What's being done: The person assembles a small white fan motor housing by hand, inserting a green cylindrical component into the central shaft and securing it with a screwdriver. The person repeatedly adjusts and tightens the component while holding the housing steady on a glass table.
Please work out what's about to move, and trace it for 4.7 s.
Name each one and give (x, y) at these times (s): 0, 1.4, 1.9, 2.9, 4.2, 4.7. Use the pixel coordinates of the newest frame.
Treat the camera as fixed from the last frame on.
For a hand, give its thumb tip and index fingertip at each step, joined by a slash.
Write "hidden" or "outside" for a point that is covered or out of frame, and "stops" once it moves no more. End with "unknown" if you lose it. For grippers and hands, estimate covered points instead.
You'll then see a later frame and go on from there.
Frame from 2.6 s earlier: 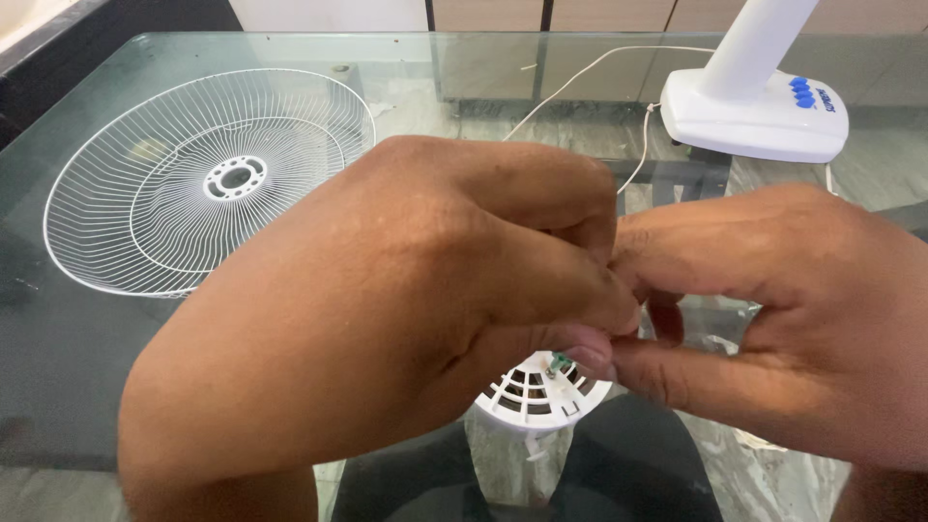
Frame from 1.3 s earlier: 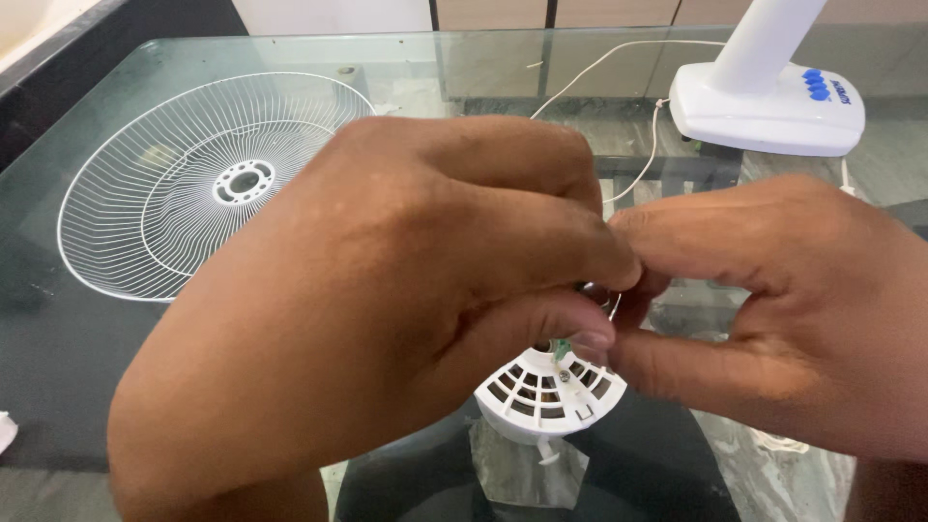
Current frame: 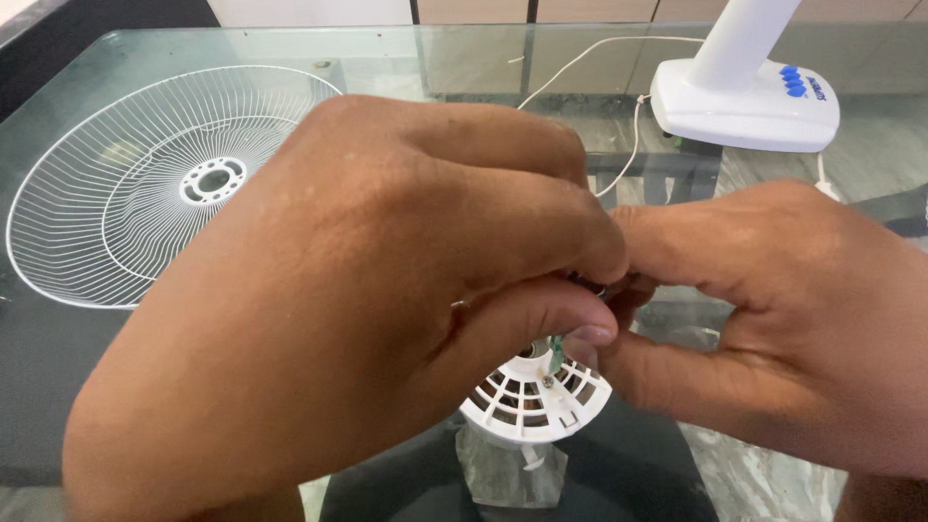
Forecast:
white fan motor housing: (534, 386) (527, 389) (529, 394) (510, 366) (490, 359) (499, 360)
green-handled screwdriver: (560, 345) (554, 354) (564, 335) (607, 210) (546, 277) (537, 295)
left hand: (619, 323)/(601, 281) (603, 348)/(573, 290) (578, 331)/(576, 313) (550, 249)/(518, 164) (467, 317)/(470, 252) (503, 358)/(507, 319)
right hand: (586, 351)/(554, 301) (597, 365)/(557, 319) (562, 377)/(575, 333) (621, 267)/(589, 228) (483, 308)/(489, 281) (501, 313)/(480, 315)

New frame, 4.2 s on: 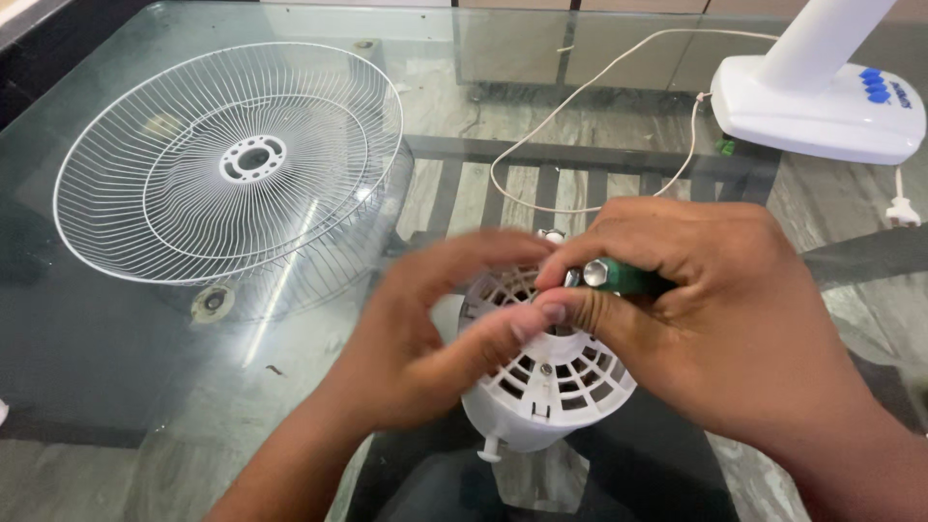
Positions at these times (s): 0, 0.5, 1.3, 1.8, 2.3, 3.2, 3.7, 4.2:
white fan motor housing: (548, 362) (556, 363) (522, 380) (504, 359) (535, 372) (546, 372) (538, 373) (536, 386)
green-handled screwdriver: (621, 277) (605, 296) (597, 309) (693, 231) (591, 322) (586, 314) (559, 332) (553, 341)
left hand: (526, 315)/(530, 242) (566, 364)/(567, 319) (523, 357)/(531, 342) (511, 287)/(526, 282) (545, 329)/(536, 315) (543, 327)/(538, 317) (534, 325)/(534, 316) (535, 334)/(529, 332)
right hand: (545, 306)/(552, 277) (561, 312)/(539, 313) (534, 334)/(497, 336) (669, 254)/(614, 189) (607, 320)/(576, 258) (613, 309)/(562, 243) (592, 333)/(519, 256) (569, 343)/(512, 261)

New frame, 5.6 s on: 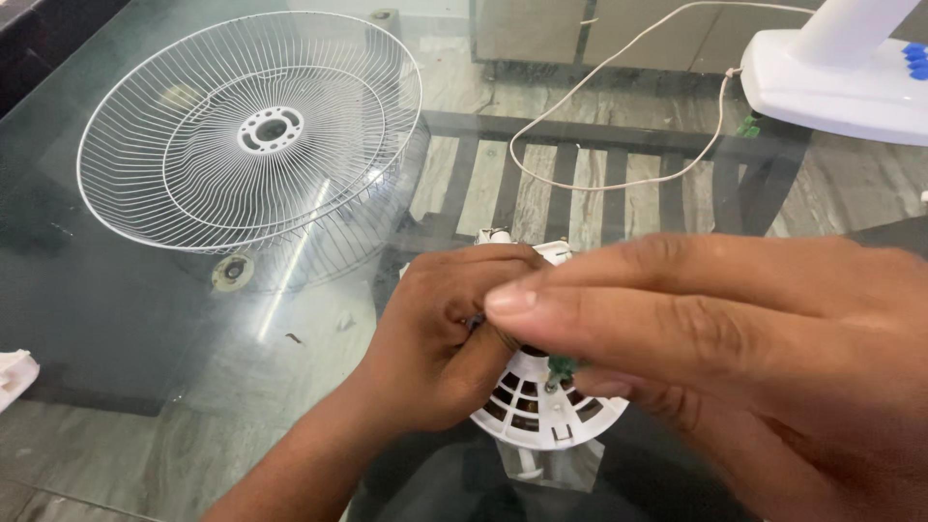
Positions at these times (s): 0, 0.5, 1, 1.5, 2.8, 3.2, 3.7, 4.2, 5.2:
green-handled screwdriver: (563, 365) (589, 336) (581, 328) (577, 348) (581, 335) (572, 340) (567, 332) (556, 351) (600, 306)
left hand: (543, 315)/(551, 315) (567, 308)/(553, 321) (559, 300)/(559, 301) (551, 292)/(552, 308) (553, 305)/(548, 309) (551, 308)/(543, 312) (550, 304)/(543, 303) (540, 312)/(549, 305) (560, 299)/(558, 303)
right hand: (588, 400)/(511, 288) (573, 385)/(552, 258) (563, 395)/(531, 247) (582, 389)/(531, 262) (576, 377)/(547, 267) (577, 398)/(511, 269) (561, 388)/(533, 257) (546, 389)/(526, 258) (568, 352)/(568, 221)

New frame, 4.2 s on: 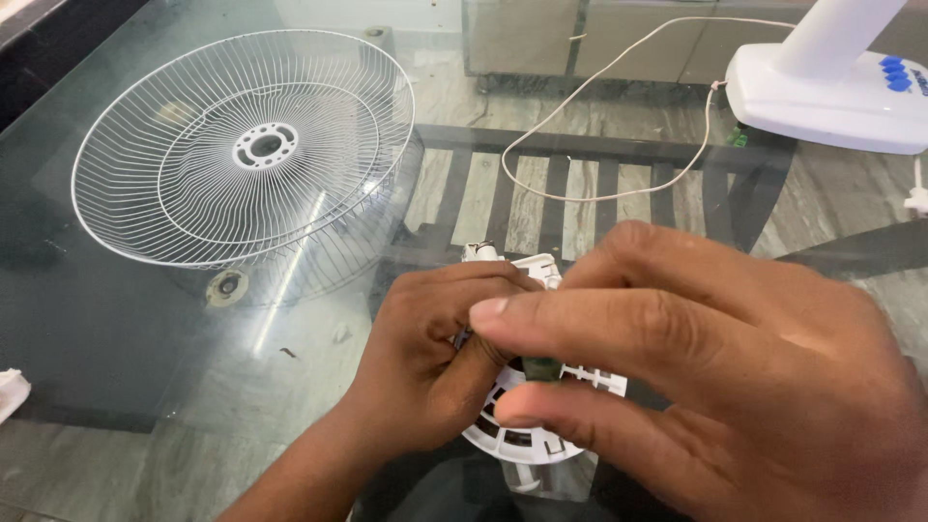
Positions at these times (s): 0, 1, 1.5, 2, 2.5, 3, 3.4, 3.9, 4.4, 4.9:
white fan motor housing: (534, 389) (549, 383) (545, 395) (547, 388) (544, 394) (538, 403) (530, 378) (511, 362) (494, 351) (529, 383)
green-handled screwdriver: (542, 368) (584, 323) (586, 359) (583, 330) (596, 335) (562, 407) (514, 468) (668, 280) (617, 313) (579, 354)
left hand: (529, 327)/(538, 320) (547, 315)/(547, 317) (554, 334)/(546, 332) (547, 326)/(543, 328) (553, 332)/(546, 332) (543, 364)/(567, 323) (541, 368)/(553, 339) (495, 324)/(481, 337) (461, 303)/(477, 307) (514, 328)/(542, 329)
right hand: (535, 405)/(509, 279) (554, 369)/(548, 242) (537, 398)/(537, 289) (544, 392)/(527, 264) (544, 369)/(541, 289) (545, 441)/(483, 350) (506, 462)/(456, 373) (610, 340)/(637, 189) (606, 354)/(578, 212) (570, 392)/(521, 283)

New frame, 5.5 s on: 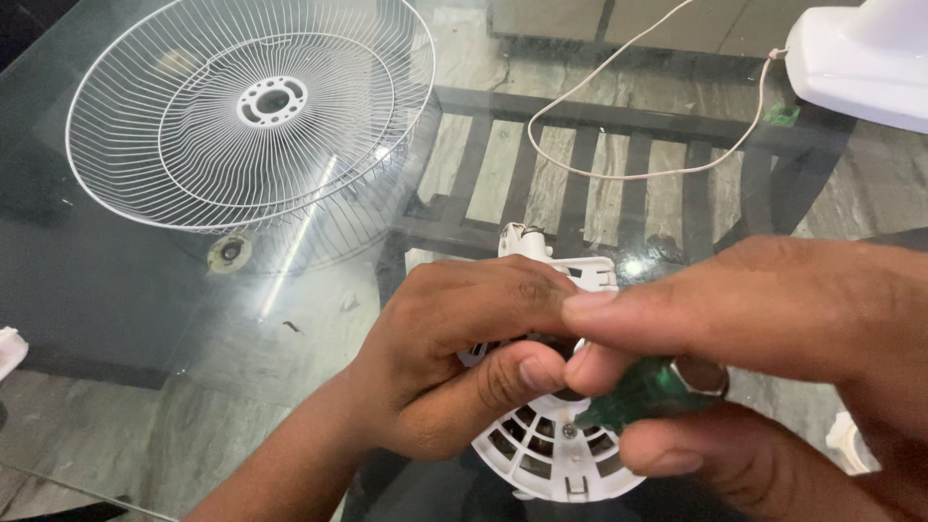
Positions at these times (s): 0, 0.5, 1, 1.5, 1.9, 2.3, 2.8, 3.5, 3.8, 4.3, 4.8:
white fan motor housing: (557, 406) (563, 412) (573, 404) (570, 395) (570, 417) (559, 416) (563, 409) (590, 378) (595, 377) (579, 374) (587, 371)
green-handled screwdriver: (650, 394) (628, 401) (642, 407) (650, 404) (615, 431) (605, 423) (652, 382) (716, 328) (700, 322) (671, 388) (699, 372)
left hand: (551, 369)/(595, 332) (542, 388)/(588, 348) (592, 450)/(596, 340) (586, 435)/(593, 351) (590, 439)/(603, 363) (554, 397)/(601, 346) (541, 388)/(599, 340) (597, 405)/(618, 300) (611, 407)/(619, 293) (572, 405)/(597, 300) outside/(597, 281)
right hand: (632, 426)/(591, 294) (611, 427)/(561, 297) (624, 425)/(588, 300) (617, 453)/(582, 302) (580, 434)/(535, 343) (569, 453)/(543, 341) (593, 475)/(534, 356) (648, 373)/(645, 235) (639, 379)/(631, 250) (628, 439)/(571, 311) (654, 402)/(644, 361)

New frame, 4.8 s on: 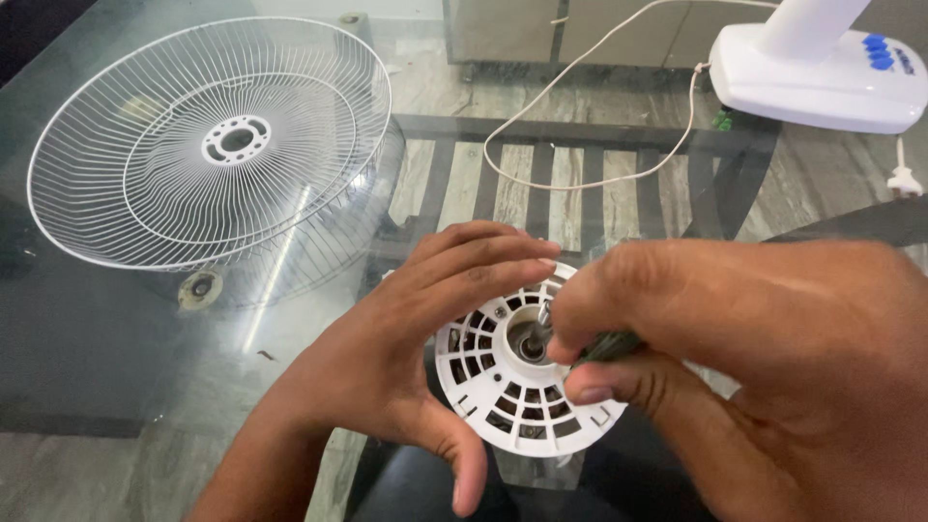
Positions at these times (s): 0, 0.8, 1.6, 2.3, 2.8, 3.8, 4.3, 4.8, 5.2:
white fan motor housing: (531, 360) (546, 349) (576, 357) (585, 374) (590, 375) (460, 293) (451, 274) (459, 264) (529, 305)
green-handled screwdriver: (609, 347) hidden hidden hidden hidden (898, 320) outside outside outside
left hand: outside/(532, 277) (579, 518)/(532, 249) (522, 467)/(513, 255) (544, 441)/(528, 271) (557, 429)/(537, 284) (466, 340)/(469, 271) (484, 366)/(489, 297) (468, 365)/(475, 288) (524, 393)/(443, 205)
right hand: (575, 377)/(563, 342) (571, 338)/(579, 312) (670, 250)/(629, 275) (683, 269)/(604, 295) (690, 278)/(625, 281) (873, 329)/(866, 323) outside outside outside

